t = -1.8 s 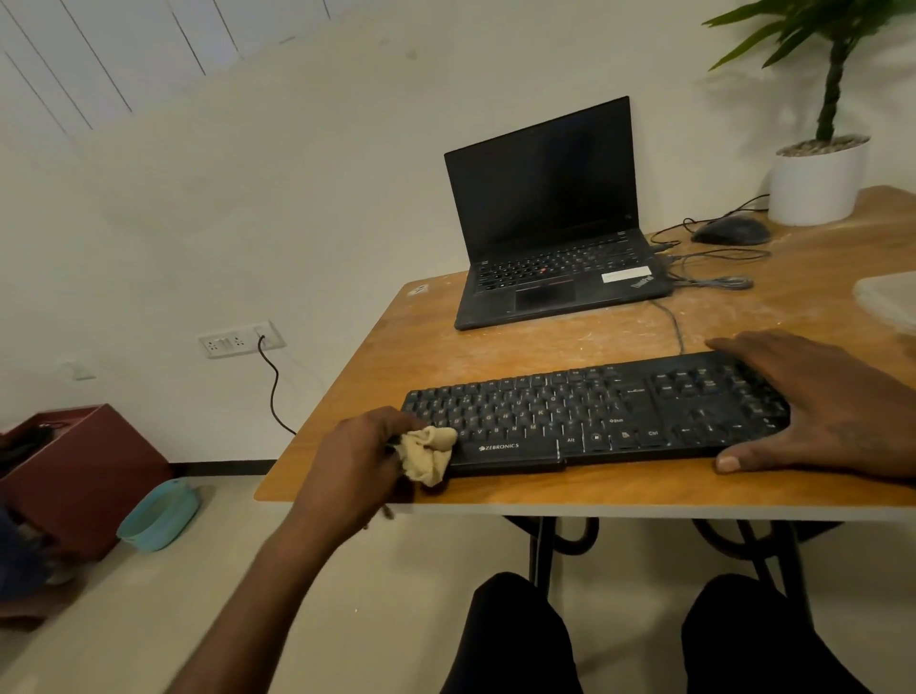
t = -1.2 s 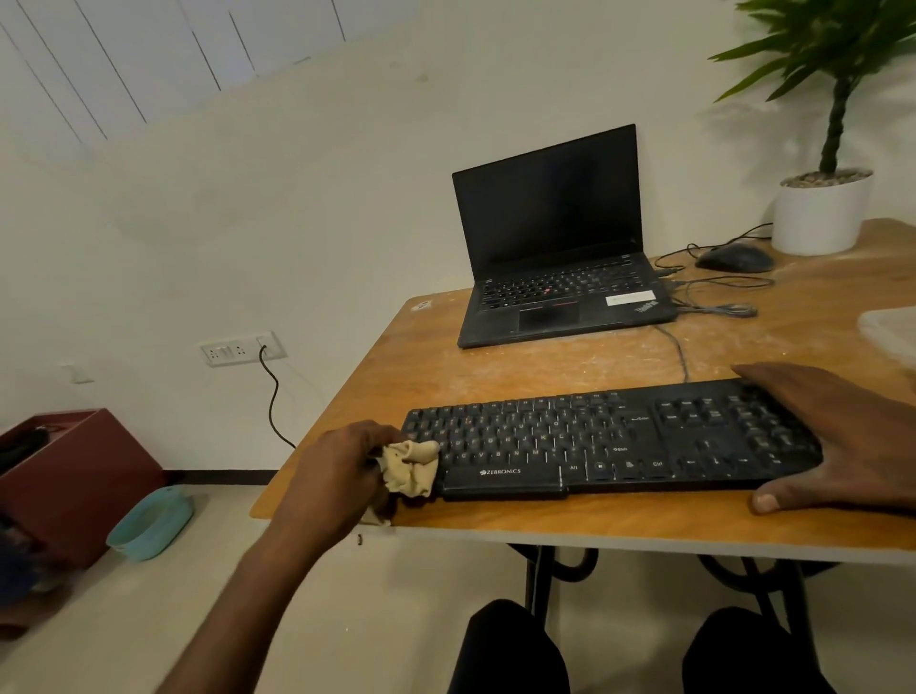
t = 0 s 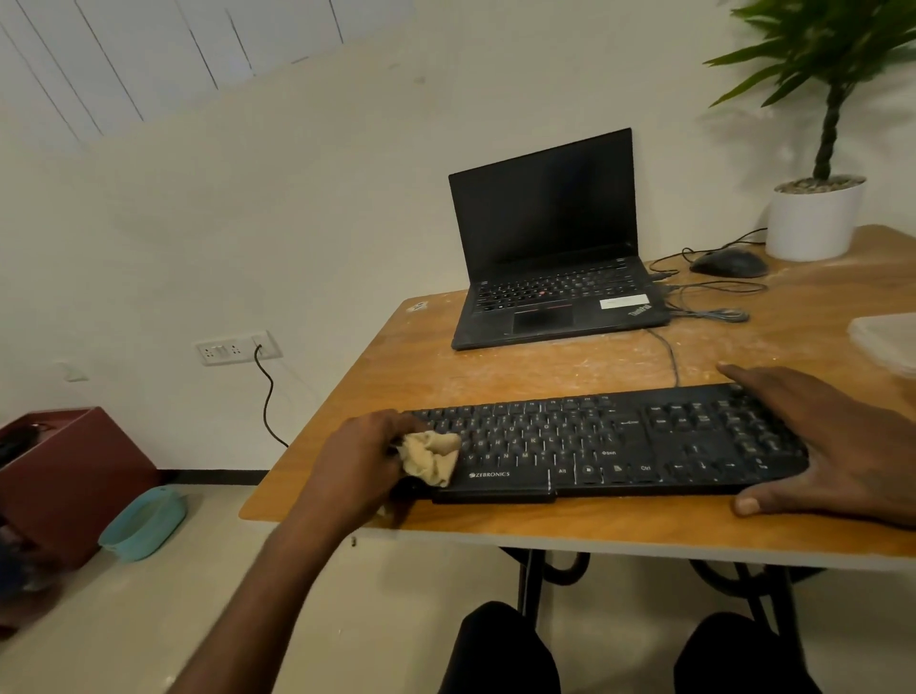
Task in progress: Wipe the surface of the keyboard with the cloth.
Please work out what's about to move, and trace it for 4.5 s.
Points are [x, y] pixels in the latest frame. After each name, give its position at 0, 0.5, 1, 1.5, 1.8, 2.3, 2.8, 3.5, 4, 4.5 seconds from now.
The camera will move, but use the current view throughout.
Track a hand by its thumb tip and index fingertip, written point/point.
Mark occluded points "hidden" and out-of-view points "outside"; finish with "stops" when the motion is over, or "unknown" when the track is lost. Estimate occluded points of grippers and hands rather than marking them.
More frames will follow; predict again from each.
crumpled beige cloth: [428, 456] [531, 474] [525, 473] [469, 455] [491, 446] [521, 448] [497, 445] [503, 428] [455, 426] [471, 416]
left hand: [406, 448]/[429, 428] [493, 458]/[532, 435] [480, 459]/[521, 435] [434, 449]/[466, 422] [457, 440]/[489, 413] [481, 442]/[517, 410] [461, 439]/[495, 413] [470, 424]/[504, 398] [423, 425]/[452, 403] [441, 413]/[470, 392]

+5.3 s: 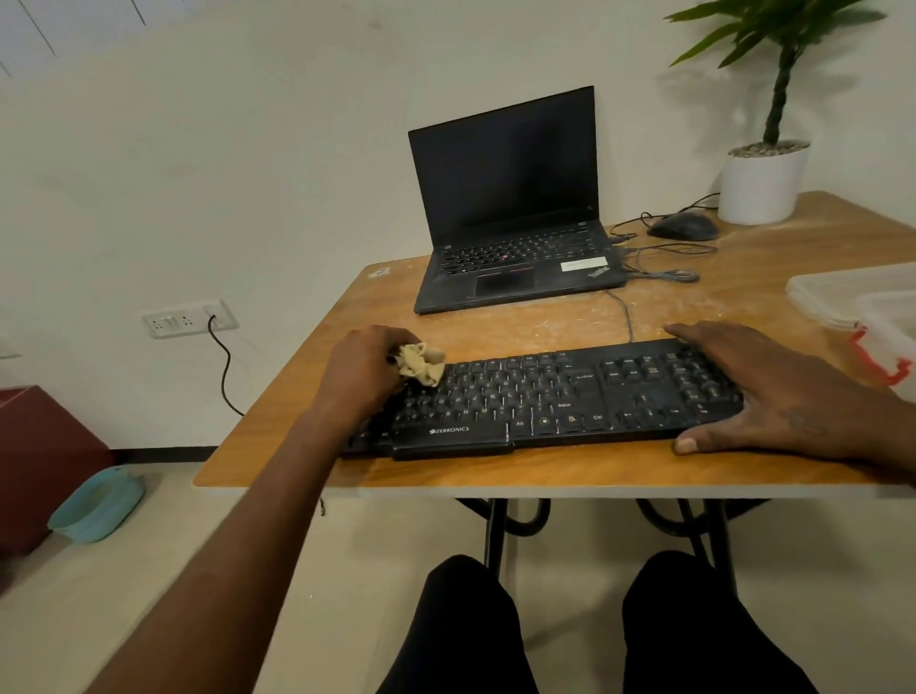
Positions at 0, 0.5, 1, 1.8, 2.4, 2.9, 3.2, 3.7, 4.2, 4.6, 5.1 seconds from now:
crumpled beige cloth: [419, 363] [544, 351] [474, 363] [518, 378] [494, 389] [463, 411] [517, 407] [484, 420] [499, 419] [524, 420] [504, 415]
left hand: [395, 364]/[419, 342] [517, 344]/[542, 326] [451, 359]/[476, 341] [490, 372]/[524, 349] [465, 385]/[498, 360] [427, 405]/[462, 377] [482, 397]/[515, 365] [446, 411]/[485, 378] [465, 405]/[496, 379] [487, 414]/[525, 385] [474, 410]/[506, 384]

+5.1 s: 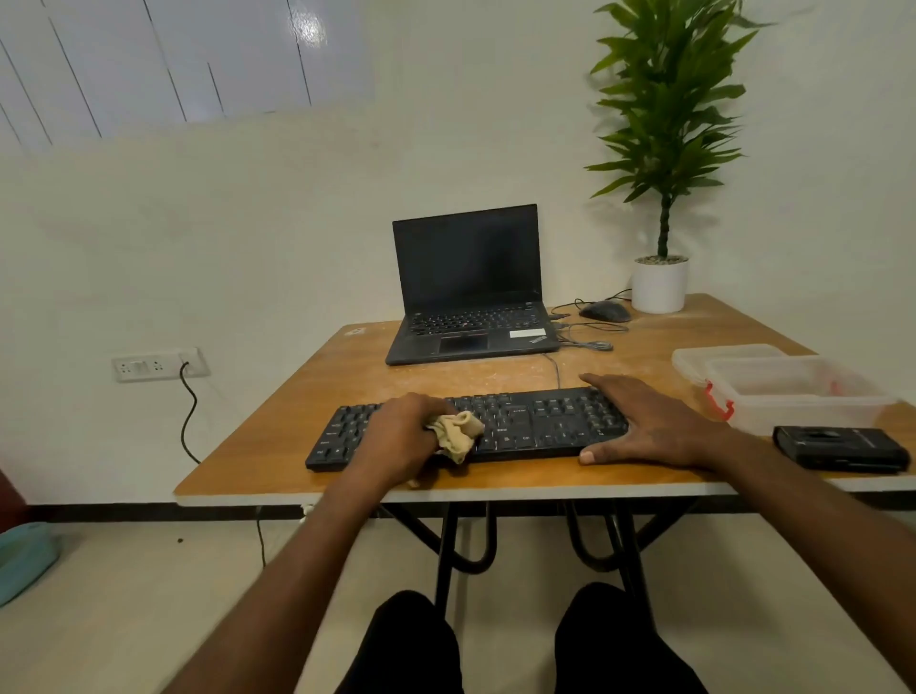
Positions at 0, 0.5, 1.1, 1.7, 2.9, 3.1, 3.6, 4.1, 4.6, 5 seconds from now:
crumpled beige cloth: [455, 434] [466, 428] [456, 431] [485, 419] [500, 396] [463, 395] [505, 380] [474, 384] [583, 380] [522, 380]
left hand: [432, 428]/[458, 410] [439, 418]/[465, 404] [430, 420]/[455, 404] [463, 410]/[483, 394] [477, 389]/[496, 374] [443, 388]/[459, 376] [489, 377]/[503, 363] [458, 382]/[471, 366] [560, 375]/[576, 360] [506, 372]/[518, 359]
right hand: [585, 457]/[580, 374] [586, 458]/[581, 373] [587, 457]/[581, 375] [586, 456]/[581, 372] [585, 456]/[581, 374] [586, 456]/[582, 373] [586, 457]/[584, 372] [594, 458]/[588, 371] [593, 461]/[595, 365] [596, 458]/[597, 359]

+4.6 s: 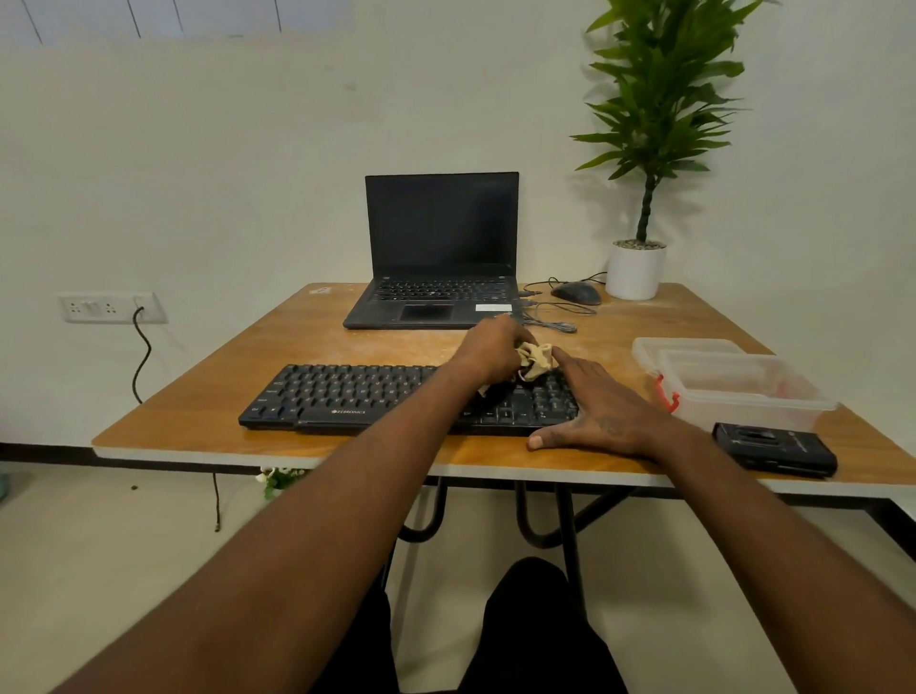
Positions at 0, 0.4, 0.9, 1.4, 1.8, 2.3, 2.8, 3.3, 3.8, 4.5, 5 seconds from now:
crumpled beige cloth: [535, 361] [475, 356] [493, 360] [518, 365] [470, 370] [517, 388] [520, 388] [482, 404] [534, 399] [564, 400] [538, 396]
left hand: [513, 354]/[532, 339] [458, 346]/[474, 333] [480, 351]/[493, 336] [498, 359]/[522, 342] [451, 362]/[471, 349] [499, 379]/[519, 365] [502, 384]/[524, 370] [469, 398]/[489, 382] [515, 392]/[537, 376] [544, 393]/[566, 378] [518, 386]/[542, 375]
right hand: [530, 444]/[549, 346] [532, 441]/[551, 341] [531, 441]/[551, 340] [530, 442]/[549, 339] [531, 441]/[549, 340] [530, 441]/[548, 341] [530, 442]/[548, 342] [531, 443]/[550, 342] [555, 445]/[566, 344] [563, 440]/[580, 346] [562, 440]/[580, 345]

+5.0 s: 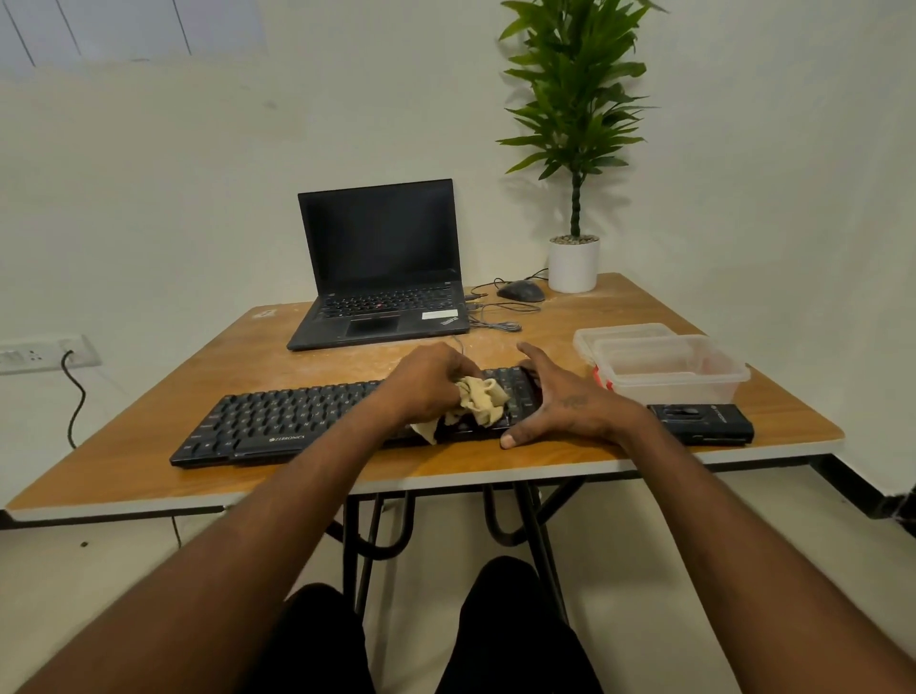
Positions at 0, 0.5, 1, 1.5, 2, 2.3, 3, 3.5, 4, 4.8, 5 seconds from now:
crumpled beige cloth: [481, 399] [518, 397] [506, 391] [476, 381] [463, 379] [485, 371] [494, 360] [458, 367] [514, 384] [483, 405] [494, 400]
left hand: [460, 392]/[483, 378] [502, 395]/[523, 380] [486, 387]/[506, 373] [456, 372]/[477, 360] [447, 366]/[463, 356] [473, 365]/[486, 354] [485, 353]/[494, 342] [450, 358]/[460, 350] [504, 381]/[519, 372] [463, 397]/[486, 381] [476, 394]/[498, 379]

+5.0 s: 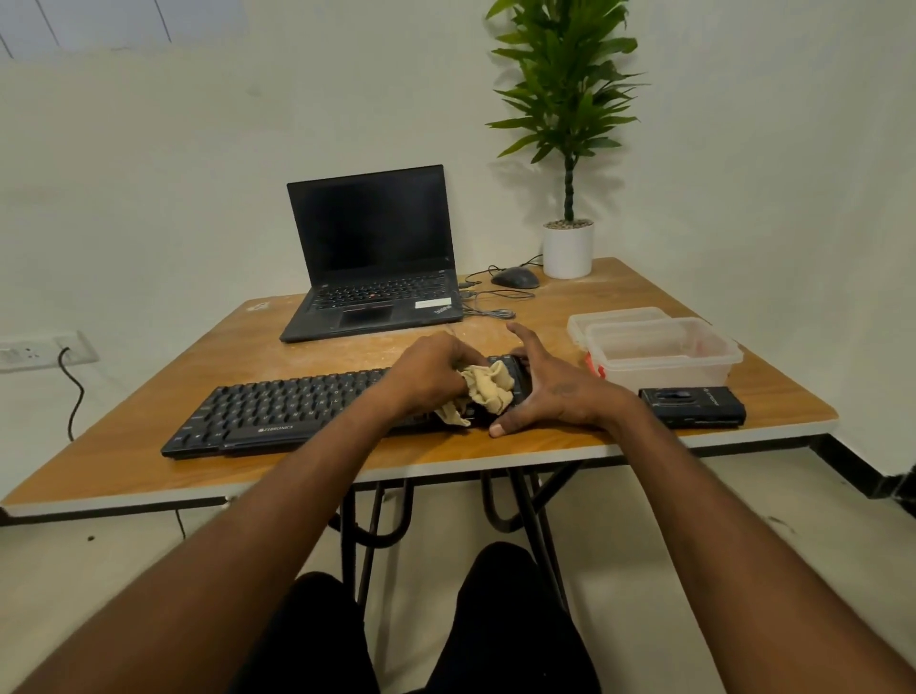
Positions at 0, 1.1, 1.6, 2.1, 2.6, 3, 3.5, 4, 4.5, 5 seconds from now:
crumpled beige cloth: [485, 388] [504, 359] [506, 356] [503, 384] [502, 348] [476, 386] [475, 357] [481, 380] [486, 384] [471, 347]
left hand: [466, 382]/[489, 367] [484, 358]/[502, 341] [487, 355]/[502, 338] [477, 382]/[501, 368] [492, 346]/[499, 335] [454, 382]/[474, 361] [454, 353]/[471, 338] [458, 376]/[480, 357] [465, 379]/[491, 363] [452, 350]/[466, 335]

